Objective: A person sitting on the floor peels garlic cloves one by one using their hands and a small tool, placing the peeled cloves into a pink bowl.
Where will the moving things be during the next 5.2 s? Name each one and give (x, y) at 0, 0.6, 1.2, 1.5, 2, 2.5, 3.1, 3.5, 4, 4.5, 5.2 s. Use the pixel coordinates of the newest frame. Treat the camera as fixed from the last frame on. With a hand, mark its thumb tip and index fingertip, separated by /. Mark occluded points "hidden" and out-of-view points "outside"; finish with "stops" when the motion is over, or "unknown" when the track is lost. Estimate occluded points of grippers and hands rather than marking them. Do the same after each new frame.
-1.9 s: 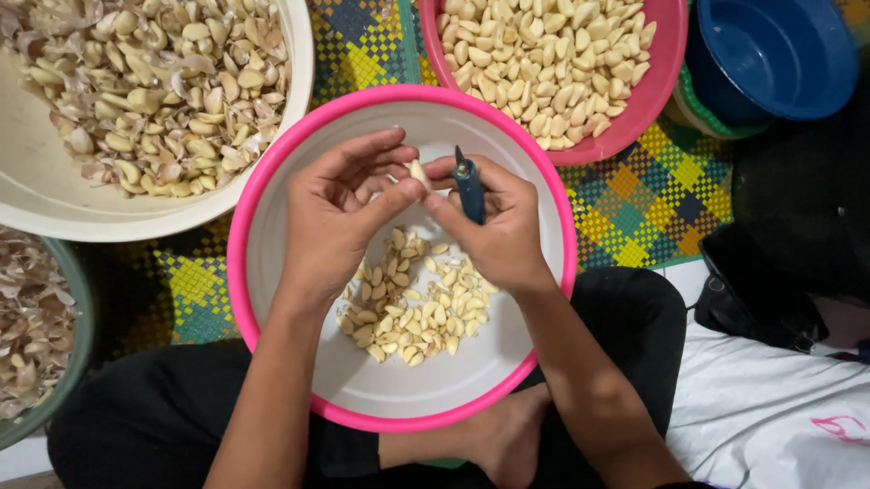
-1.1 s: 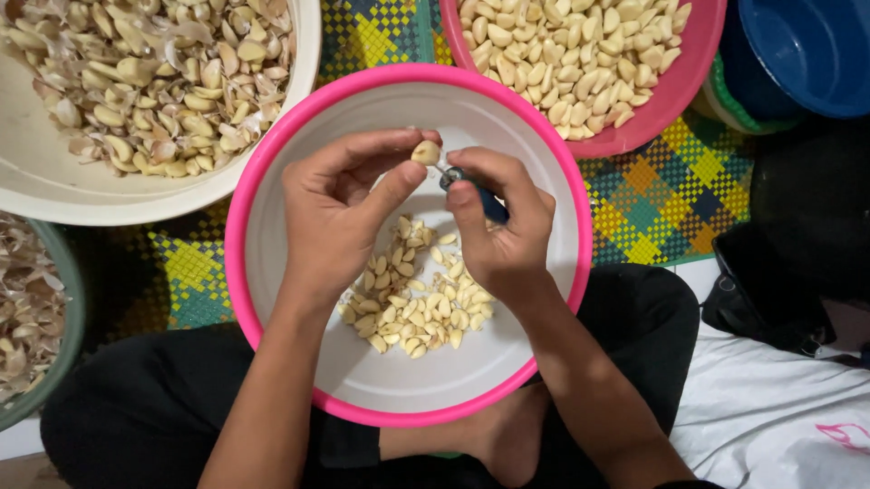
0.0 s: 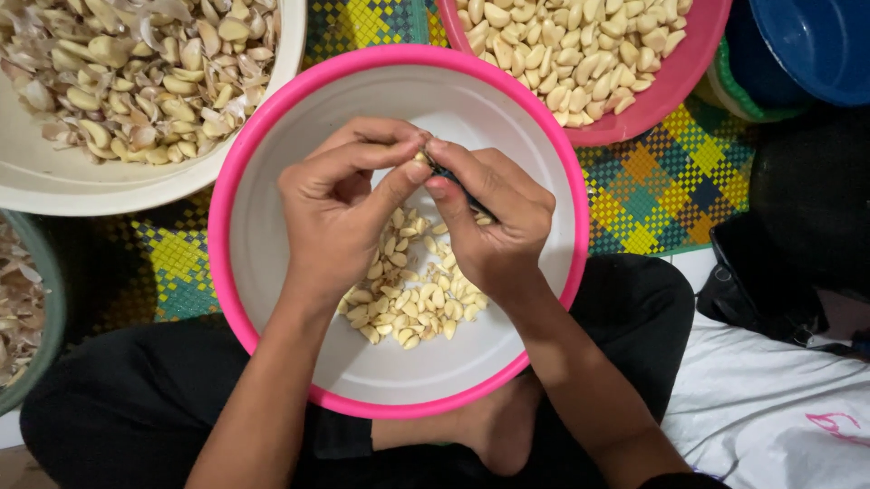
small blue-handled knife: (451, 181) (441, 168) (437, 181) (452, 182) (484, 176) (453, 180) (470, 179) (477, 177) (433, 161) (461, 174) (474, 183)
garlic clove: (423, 160) (419, 145) (415, 142) (419, 145) (407, 134) (396, 131) (397, 128) (402, 133) (405, 130) (407, 132) (408, 137)
left hand: (425, 174)/(421, 150) (414, 162)/(415, 136) (412, 157)/(413, 138) (415, 157)/(414, 135) (393, 137)/(402, 110) (376, 137)/(393, 112) (377, 139)/(389, 101) (397, 149)/(390, 107) (401, 147)/(396, 104) (400, 152)/(387, 120) (405, 155)/(395, 116)
right hand: (427, 183)/(432, 150) (450, 174)/(436, 133) (443, 164)/(424, 132) (469, 153)/(437, 133) (531, 160)/(448, 134) (436, 174)/(422, 123) (413, 173)/(413, 143) (427, 160)/(427, 136) (427, 170)/(424, 135) (439, 169)/(437, 119) (441, 158)/(433, 128)

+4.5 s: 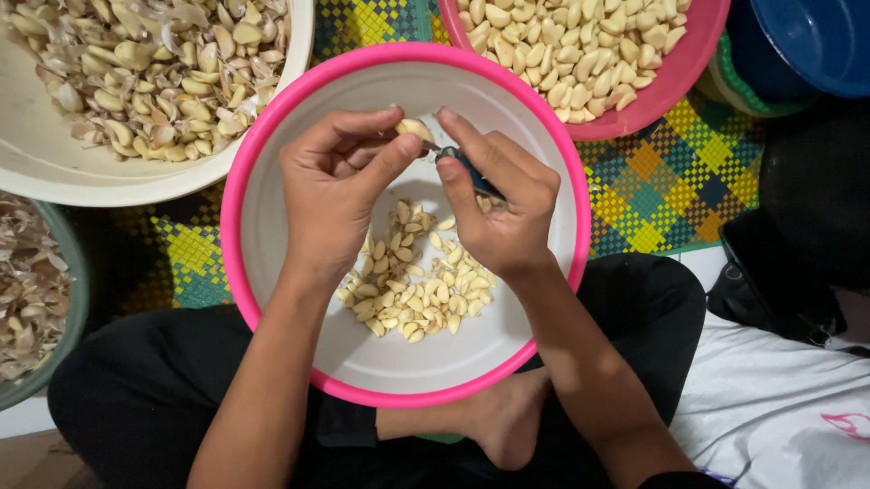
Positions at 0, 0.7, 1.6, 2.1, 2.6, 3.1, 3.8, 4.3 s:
small blue-handled knife: (466, 170) (479, 179) (465, 168) (456, 168) (453, 171) (445, 166) (437, 155) (453, 171)
left hand: (408, 150)/(396, 119) (412, 153)/(403, 116) (404, 144)/(369, 58) (401, 143)/(404, 97) stops
right hand: (445, 166)/(443, 118) (446, 156)/(439, 126) (429, 166)/(464, 93) (428, 171)/(434, 123) (420, 178)/(436, 118) (415, 172)/(421, 134) (420, 164)/(420, 132) (422, 173)/(429, 119)

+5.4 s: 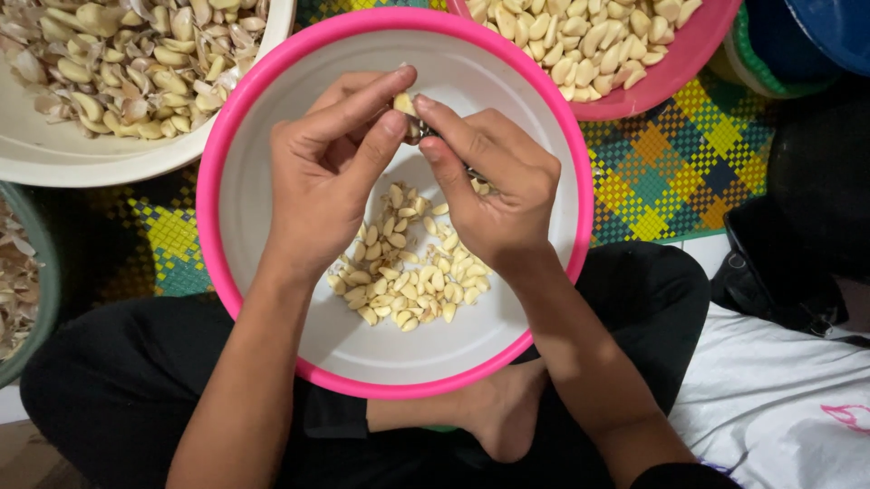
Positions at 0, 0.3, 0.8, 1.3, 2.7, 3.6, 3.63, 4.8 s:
small blue-handled knife: (451, 152) (476, 171) (462, 157) (468, 154) (463, 166) (465, 158) (465, 158) (493, 139)
garlic clove: (404, 106) (414, 123) (406, 109) (402, 106) (398, 103) (406, 114) (408, 114) (391, 99)
left hand: (407, 128)/(409, 77) (417, 138)/(422, 88) (407, 131)/(408, 76) (398, 130)/(399, 72) (408, 137)/(405, 66) (420, 153)/(415, 80) (419, 154)/(414, 81) (391, 125)/(374, 33)
right hand: (424, 147)/(424, 107) (429, 142)/(428, 107) (423, 153)/(425, 97) (438, 146)/(441, 82) (421, 152)/(414, 108) (429, 153)/(432, 86) (429, 154)/(430, 90) (441, 127)/(451, 135)

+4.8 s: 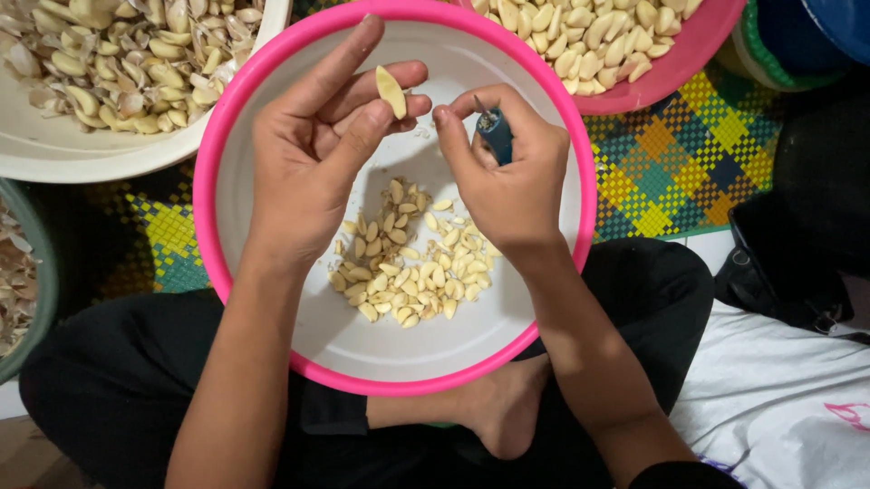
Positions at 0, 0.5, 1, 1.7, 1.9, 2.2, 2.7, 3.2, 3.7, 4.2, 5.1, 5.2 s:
small blue-handled knife: (493, 132) (448, 125) (467, 113) (460, 122) (393, 150) (387, 197) (504, 255) (527, 256) (474, 190) (455, 225) (457, 253) (464, 267)
garlic clove: (390, 92) (407, 97) (409, 102) (385, 72) outside hidden hidden hidden hidden hidden hidden hidden
white basin with pink rim: (394, 197) (394, 197) (394, 197) (394, 197) (394, 197) (394, 197) (397, 306) (389, 272) (388, 334) stops
left hand: (391, 118)/(372, 26) (403, 126)/(376, 34) (399, 120)/(375, 40) (381, 105)/(343, 7) (428, 39)/outside (450, 66)/outside (222, 332)/(143, 263) (343, 237)/(356, 202) (364, 255)/(355, 219) (371, 271)/(361, 221) (391, 295)/(404, 252) (393, 296)/(414, 263)
right hand: (441, 121)/(451, 128) (465, 127)/(457, 73) (444, 111)/(480, 78) (425, 110)/(463, 71) (376, 159)/(396, 145) (370, 209)/(377, 152) (497, 273)/(525, 185) (559, 262)/(531, 194) (497, 199)/(492, 189) (477, 230)/(482, 226) (427, 276)/(438, 242) (419, 283)/(427, 258)

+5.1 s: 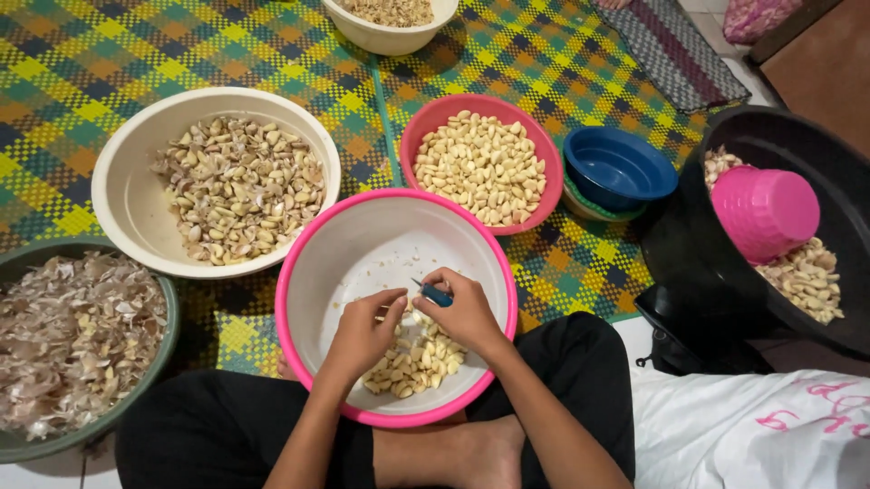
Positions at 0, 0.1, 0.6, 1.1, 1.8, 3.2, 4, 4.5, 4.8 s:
garlic clove: (409, 304) (411, 298) (404, 294) (393, 288) (389, 283) (400, 289) stops
left hand: (400, 302)/(406, 293) (401, 302)/(412, 295) (401, 302)/(400, 287) (391, 294)/(394, 283) (389, 290)/(389, 277) (395, 286)/(397, 289) (394, 287)/(400, 298) (392, 291)/(393, 278) (384, 301)/(390, 270)
right hand: (419, 304)/(424, 290) (415, 302)/(418, 293) (419, 285)/(420, 294) (407, 310)/(416, 308) (413, 303)/(412, 290) (399, 304)/(402, 282) (399, 310)/(401, 289) stops

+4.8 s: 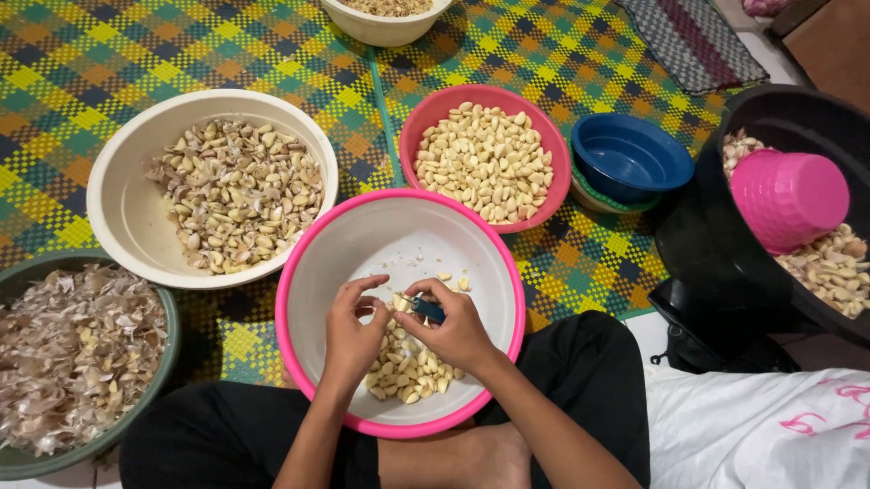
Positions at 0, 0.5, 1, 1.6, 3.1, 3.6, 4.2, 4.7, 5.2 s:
left hand: (383, 309)/(388, 277) (380, 303)/(391, 277) (385, 303)/(396, 269) (410, 309)/(408, 297) (399, 301)/(403, 294) (400, 303)/(405, 297) (401, 300)/(407, 296) (401, 302)/(410, 298) (393, 297)/(410, 297)
right hand: (397, 317)/(406, 297) (403, 310)/(413, 294) (404, 310)/(413, 297) (407, 307)/(413, 294) (408, 301)/(409, 294) (407, 303)/(410, 302) (407, 303)/(408, 296) (413, 301)/(412, 302) (406, 306)/(413, 296)

